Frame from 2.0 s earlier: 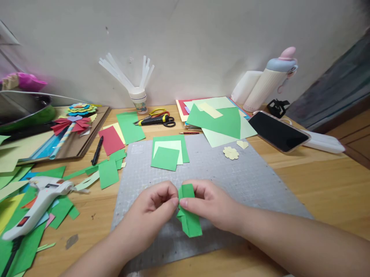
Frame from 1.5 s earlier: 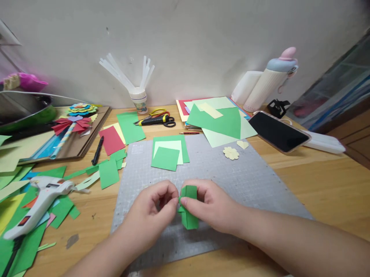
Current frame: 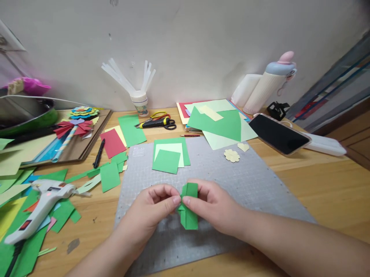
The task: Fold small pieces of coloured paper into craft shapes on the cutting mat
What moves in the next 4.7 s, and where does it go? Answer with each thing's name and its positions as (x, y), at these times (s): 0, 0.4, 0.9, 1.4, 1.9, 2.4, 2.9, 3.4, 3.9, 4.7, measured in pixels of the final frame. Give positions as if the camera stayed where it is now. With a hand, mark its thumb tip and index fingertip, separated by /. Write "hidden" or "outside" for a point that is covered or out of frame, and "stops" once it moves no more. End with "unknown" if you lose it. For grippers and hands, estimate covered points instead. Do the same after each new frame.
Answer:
small folded green paper: (188, 206) (190, 205) (188, 205) (189, 211) (183, 219) (189, 196) (189, 197) (187, 200) (189, 191) (187, 191)
left hand: (184, 195)/(180, 199) (183, 195)/(181, 199) (183, 193)/(177, 204) (182, 196)/(174, 213) (176, 204)/(166, 220) (180, 194)/(174, 209) (181, 200)/(177, 211) (179, 207)/(176, 215) (182, 194)/(181, 197) (182, 191)/(178, 202)
right hand: (180, 200)/(189, 205) (181, 200)/(188, 204) (180, 201)/(189, 206) (181, 205)/(190, 209) (180, 215)/(183, 217) (183, 199)/(185, 203) (183, 204)/(187, 210) (184, 208)/(191, 215) (179, 197)/(181, 201) (180, 197)/(182, 202)

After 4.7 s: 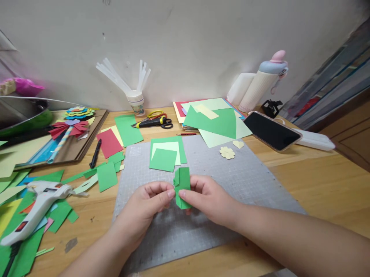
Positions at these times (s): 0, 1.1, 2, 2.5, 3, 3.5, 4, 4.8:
small folded green paper: (183, 189) (181, 195) (178, 191) (176, 194) (176, 194) (178, 194) (181, 188) (182, 188)
left hand: (178, 188)/(174, 199) (175, 194)/(170, 215) (170, 189)/(170, 191) (172, 189)/(173, 193) (173, 191)/(172, 197) (173, 190)/(173, 194) (171, 186)/(170, 189) (170, 187)/(170, 186)
right hand: (175, 194)/(177, 199) (177, 195)/(178, 202) (183, 189)/(181, 179) (179, 190)/(180, 193) (178, 192)/(180, 195) (178, 189)/(181, 194) (178, 186)/(180, 187) (181, 188)/(185, 189)

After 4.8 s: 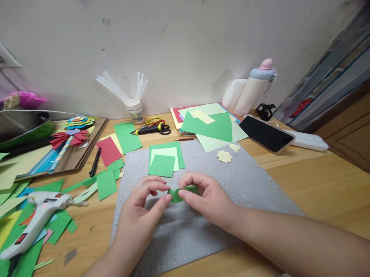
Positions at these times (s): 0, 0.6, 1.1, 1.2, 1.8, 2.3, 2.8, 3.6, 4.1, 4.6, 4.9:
small folded green paper: (180, 194) (178, 197) (171, 190) (171, 189) (175, 187) (173, 188) (172, 185) (176, 188) (177, 190) stops
left hand: (169, 194)/(168, 192) (170, 201)/(174, 202) (160, 202)/(167, 203) (159, 202)/(167, 201) (167, 200)/(168, 197) (174, 195)/(166, 201) (173, 195)/(168, 203) (175, 198)/(169, 207) (178, 200)/(171, 208) stops
right hand: (180, 193)/(183, 195) (178, 199)/(179, 202) (185, 185)/(187, 182) (183, 181)/(184, 205) (176, 189)/(178, 207) (171, 201)/(171, 200) (171, 196)/(176, 201) (173, 200)/(175, 201) stops

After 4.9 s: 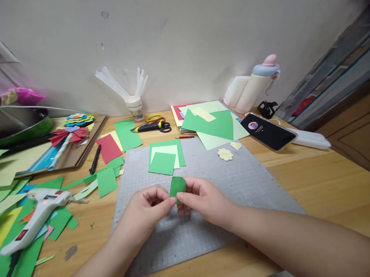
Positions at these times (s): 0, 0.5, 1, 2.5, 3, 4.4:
small folded green paper: (177, 189) (178, 189) (183, 199) stops
left hand: (179, 198)/(172, 207) (178, 197)/(173, 207) (175, 208)/(171, 218) (178, 201)/(169, 214) (176, 203)/(166, 214) (178, 200)/(171, 214)
right hand: (175, 198)/(175, 200) (176, 197)/(175, 199) (183, 207)/(180, 205) (180, 199)/(183, 200) (181, 202)/(183, 201) (180, 195)/(184, 197)

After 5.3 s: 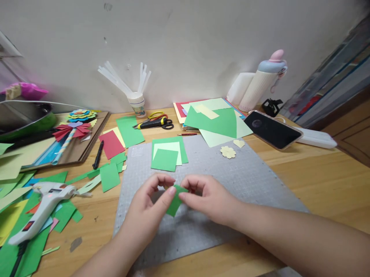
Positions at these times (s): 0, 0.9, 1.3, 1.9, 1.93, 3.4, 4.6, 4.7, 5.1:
small folded green paper: (175, 199) (180, 192) (180, 197) (181, 192) (181, 192) (178, 187) (174, 189) stops
left hand: (173, 187)/(174, 186) (171, 193)/(174, 197) (170, 195)/(172, 201) (172, 188)/(177, 196) (173, 187)/(176, 195) (180, 190)/(174, 178) (181, 189)/(173, 191) (179, 187)/(172, 191) (180, 189)/(172, 194)
right hand: (180, 195)/(184, 199) (182, 191)/(184, 193) (181, 197)/(182, 200) (183, 189)/(185, 191) (183, 189)/(185, 191) (179, 190)/(184, 195) (178, 191)/(186, 194) (178, 191)/(185, 194) (178, 186)/(185, 192)

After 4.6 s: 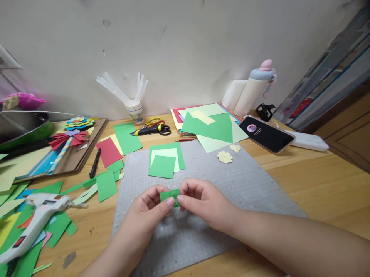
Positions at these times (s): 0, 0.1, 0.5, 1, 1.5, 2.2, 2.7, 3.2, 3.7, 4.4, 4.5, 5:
small folded green paper: (171, 197) (171, 198) (171, 197) (173, 201) (174, 203) (168, 196) (172, 203) (177, 209) (179, 220) (186, 197) (183, 201) (171, 191)
left hand: (178, 197)/(171, 200) (176, 196)/(170, 200) (178, 197)/(169, 203) (179, 200)/(172, 204) (180, 203)/(175, 206) (173, 194)/(166, 204) (178, 202)/(172, 208) (181, 207)/(177, 213) (174, 210)/(173, 218) (167, 205)/(177, 193) (169, 208)/(181, 202) (176, 195)/(173, 198)
right hand: (176, 200)/(184, 202) (175, 200)/(183, 202) (175, 195)/(182, 200) (177, 196)/(186, 204) (177, 197)/(184, 203) (176, 200)/(183, 206) (180, 205)/(184, 208) (178, 203)/(184, 205) (180, 212)/(184, 216) (185, 186)/(192, 191) (182, 188)/(189, 196) (176, 196)/(181, 198)

